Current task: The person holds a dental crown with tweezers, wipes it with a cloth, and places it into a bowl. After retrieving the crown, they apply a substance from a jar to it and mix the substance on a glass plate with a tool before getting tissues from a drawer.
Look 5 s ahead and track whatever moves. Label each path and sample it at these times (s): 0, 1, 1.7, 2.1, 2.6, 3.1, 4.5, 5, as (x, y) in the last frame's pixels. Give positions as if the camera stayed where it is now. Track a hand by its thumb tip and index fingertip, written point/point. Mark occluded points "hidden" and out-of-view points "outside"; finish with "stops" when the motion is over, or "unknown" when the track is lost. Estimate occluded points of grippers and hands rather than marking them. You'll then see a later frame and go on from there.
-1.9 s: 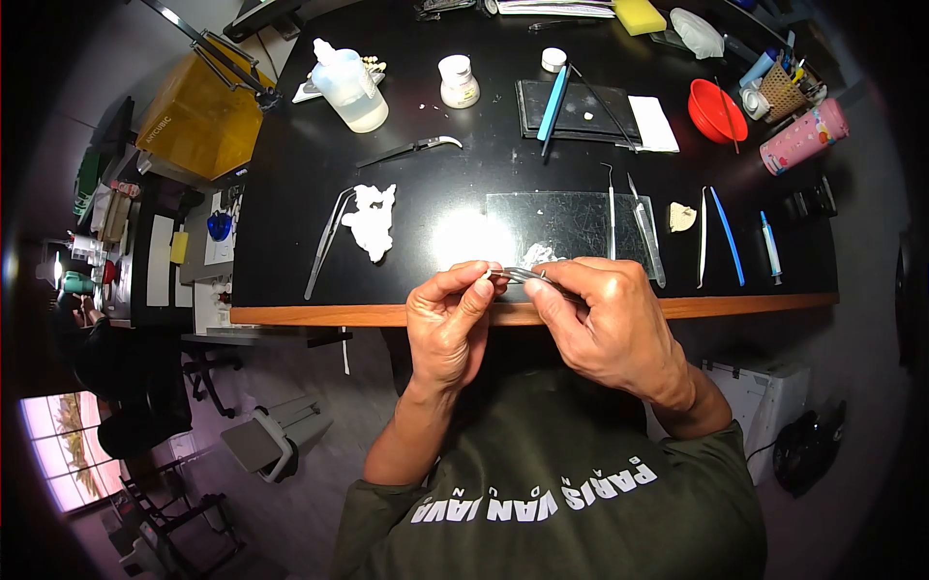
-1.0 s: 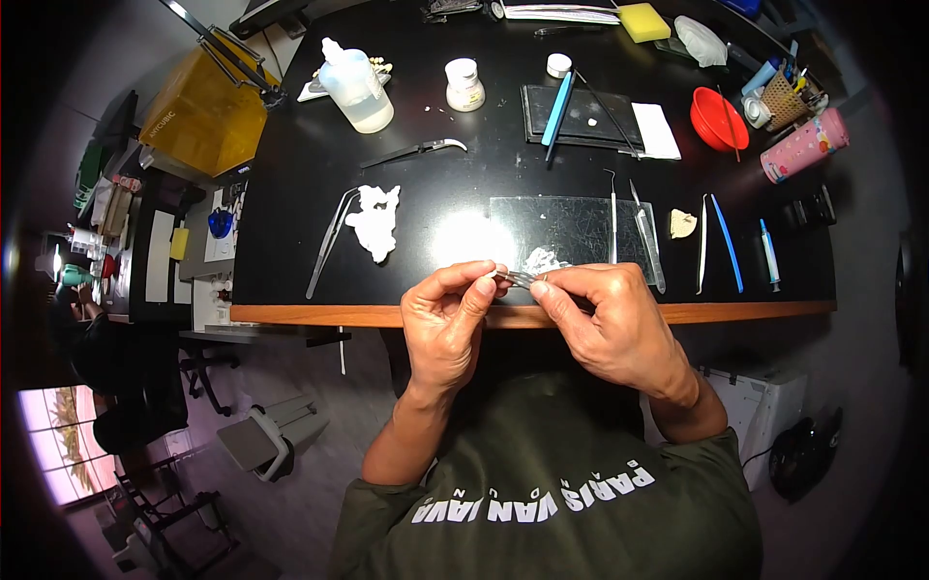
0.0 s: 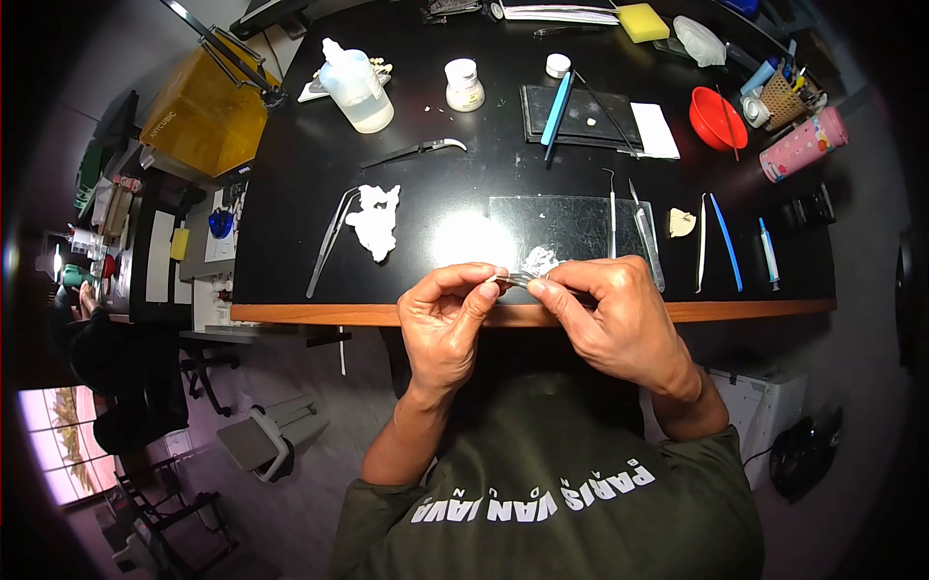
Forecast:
metal locking tweezers: (528, 281) (536, 300) (541, 293) (539, 294) (535, 290) (530, 290) (542, 276) (538, 280)
small dental crown: (495, 278) (510, 300) (509, 286) (509, 281) (506, 282) (508, 286) (508, 274) (501, 273)
left hand: (490, 288)/(486, 271) (506, 307)/(510, 295) (503, 295)/(507, 280) (505, 293)/(508, 276) (499, 294)/(504, 275) (506, 293)/(513, 282) (504, 281)/(507, 264) (497, 285)/(497, 270)
right hand: (535, 284)/(550, 296) (531, 308)/(583, 314) (547, 291)/(528, 289) (550, 287)/(534, 310) (542, 287)/(529, 297) (536, 286)/(542, 298) (561, 277)/(555, 267) (551, 286)/(545, 274)

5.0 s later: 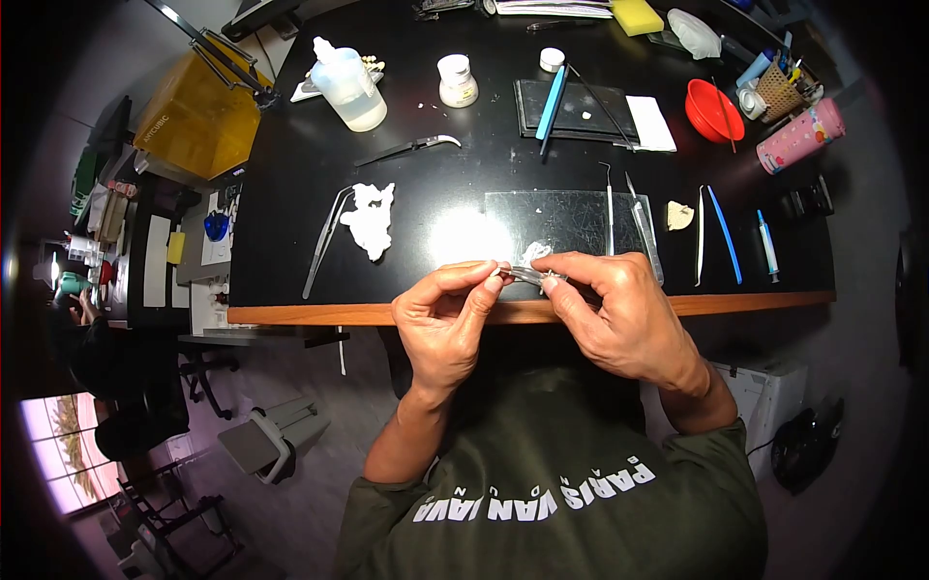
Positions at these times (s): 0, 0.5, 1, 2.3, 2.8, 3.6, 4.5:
metal locking tweezers: (536, 275) (527, 274) (514, 281) (454, 230) (466, 241) (429, 303) (429, 303)
small dental crown: (498, 270) (494, 259) (494, 266) (461, 218) stops
blue plastic mixing spatula: (726, 233) (726, 233) (726, 233) (726, 233) (729, 231) (740, 228) (676, 233)
small powder jar: (457, 88) (457, 88) (457, 88) (457, 88) (457, 88) (457, 88) (509, 209)
white jar lid: (453, 65) (453, 65) (453, 65) (453, 65) (453, 65) (453, 65) (493, 150)
left hand: (493, 282)/(494, 267) (494, 274)/(489, 249) (507, 279)/(503, 254) (441, 241)/(427, 226) (445, 250)/(433, 230) (454, 104)/(423, 62) (474, 116)/(513, 115)
right hand: (549, 282)/(543, 269) (539, 272)/(530, 290) (523, 281)/(523, 320) (663, 250)/(663, 242) (728, 240)/(734, 233) (746, 238)/(746, 237) (648, 261)/(668, 227)

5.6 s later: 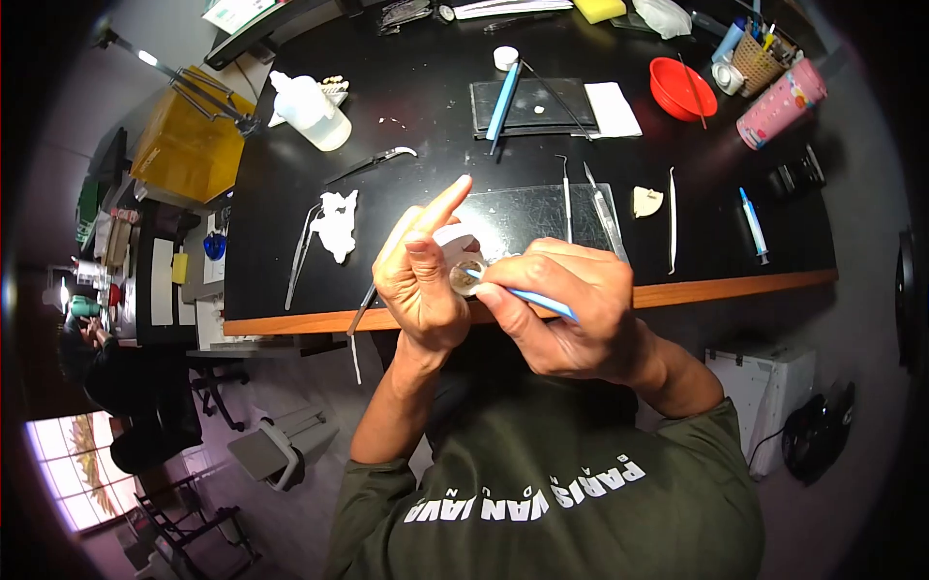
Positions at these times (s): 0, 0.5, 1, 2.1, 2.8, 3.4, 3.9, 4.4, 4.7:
blue plastic mixing spatula: (525, 294) (540, 259) (536, 256) (602, 235) (546, 317) (552, 311) (550, 307) (553, 304) (545, 303)
small powder jar: (466, 277) (469, 275) (466, 271) (438, 243) (389, 106) (413, 101) (403, 104) stops
white jar lid: (453, 241) (456, 237) (449, 237) (402, 210) (373, 82) (405, 79) (393, 83) stops
left hand: (412, 232)/(456, 184) (420, 227)/(461, 180) (408, 232)/(451, 183) (356, 209)/(402, 159) (346, 63)/(358, 55) (412, 77)/(400, 60) (306, 51)/(283, 31) (287, 63)/(298, 64) (294, 70)/(302, 71)
right hand: (485, 288)/(491, 280) (507, 257)/(513, 257) (493, 258)/(502, 259) (600, 225)/(588, 232) (545, 325)/(542, 309) (550, 319)/(549, 305) (551, 319)/(547, 300) (555, 312)/(551, 292) (556, 311)/(550, 292)

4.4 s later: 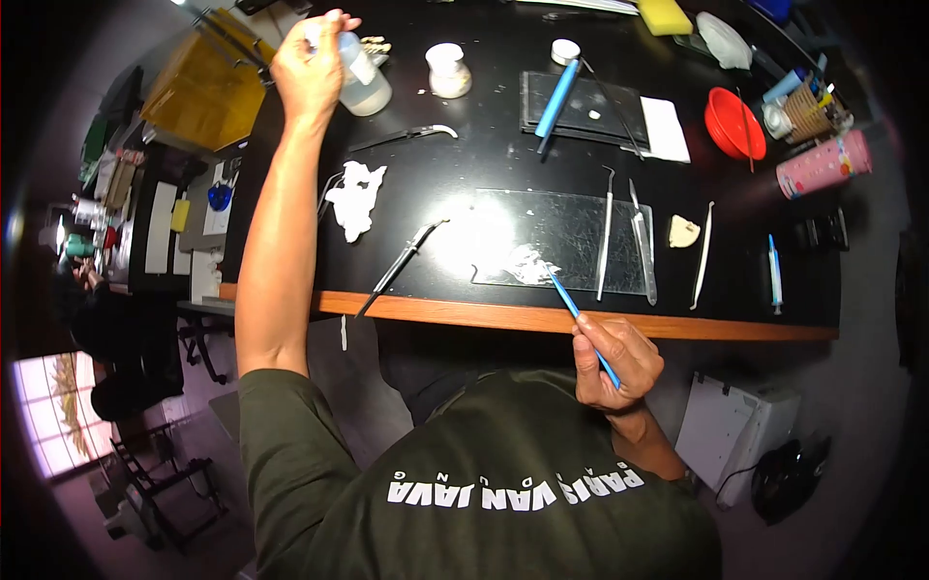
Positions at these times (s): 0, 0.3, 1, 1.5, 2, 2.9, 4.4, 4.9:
translucent squeeze bottle: (357, 75) (359, 76) (356, 74) (361, 73) (363, 73) (372, 73) (392, 86) (463, 228)
small white bottle cap: (328, 29) (327, 29) (326, 27) (328, 28) (329, 29) (329, 34) hidden (346, 127)
left hand: (330, 15)/(341, 17) (337, 22)/(344, 25) (342, 24)/(321, 23) (337, 22)/(324, 22) (349, 21)/(328, 28) (360, 18)/(333, 22) (399, 106)/(394, 43) (422, 241)/(506, 211)
right hand: (580, 331)/(581, 313) (581, 330)/(580, 312) (580, 331)/(580, 314) (581, 332)/(580, 318) (581, 333)/(580, 318) (580, 331)/(580, 317) (589, 329)/(589, 314) (599, 330)/(600, 316)

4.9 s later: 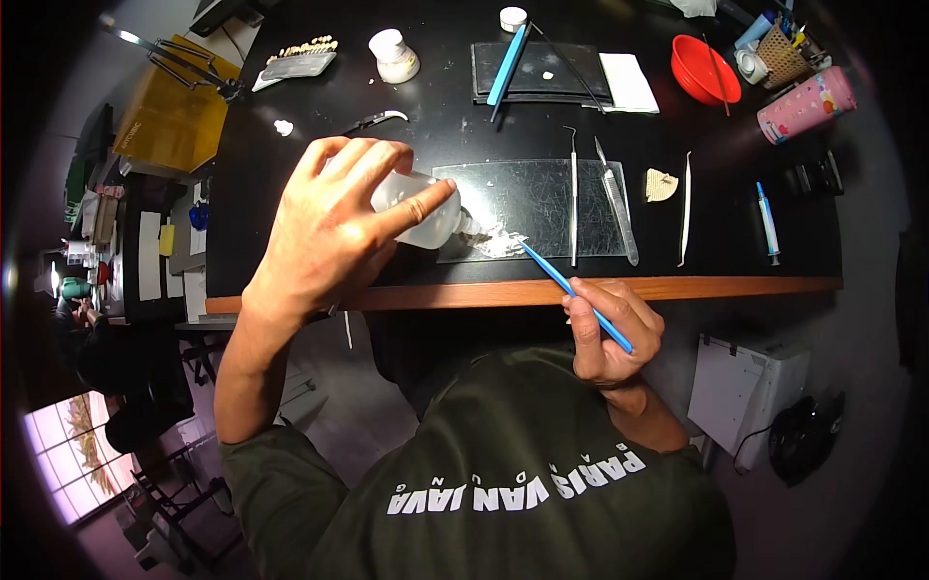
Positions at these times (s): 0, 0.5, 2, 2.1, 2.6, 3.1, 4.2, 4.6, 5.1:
blue plastic mixing spatula: (575, 294) (574, 294) (520, 307) (528, 308) (536, 307) (547, 298) (529, 290) (530, 293) (536, 285)
translucent squeeze bottle: (418, 209) (426, 224) (260, 93) (262, 98) (261, 97) (291, 78) (286, 95) stops
left hand: (377, 227)/(453, 184) (388, 239)/(459, 200) (278, 89)/(242, 67) (277, 93)/(244, 72) (271, 88)/(230, 83) (307, 73)/(252, 64) (463, 306)/(459, 263) (472, 303)/(459, 257) (471, 304)/(458, 260)
right hand: (575, 298)/(574, 282) (574, 296)/(572, 281) (527, 319)/(517, 305) (531, 315)/(521, 303) (537, 314)/(532, 299) (554, 305)/(554, 285) (541, 312)/(526, 283) (543, 309)/(530, 286) (545, 301)/(533, 278)

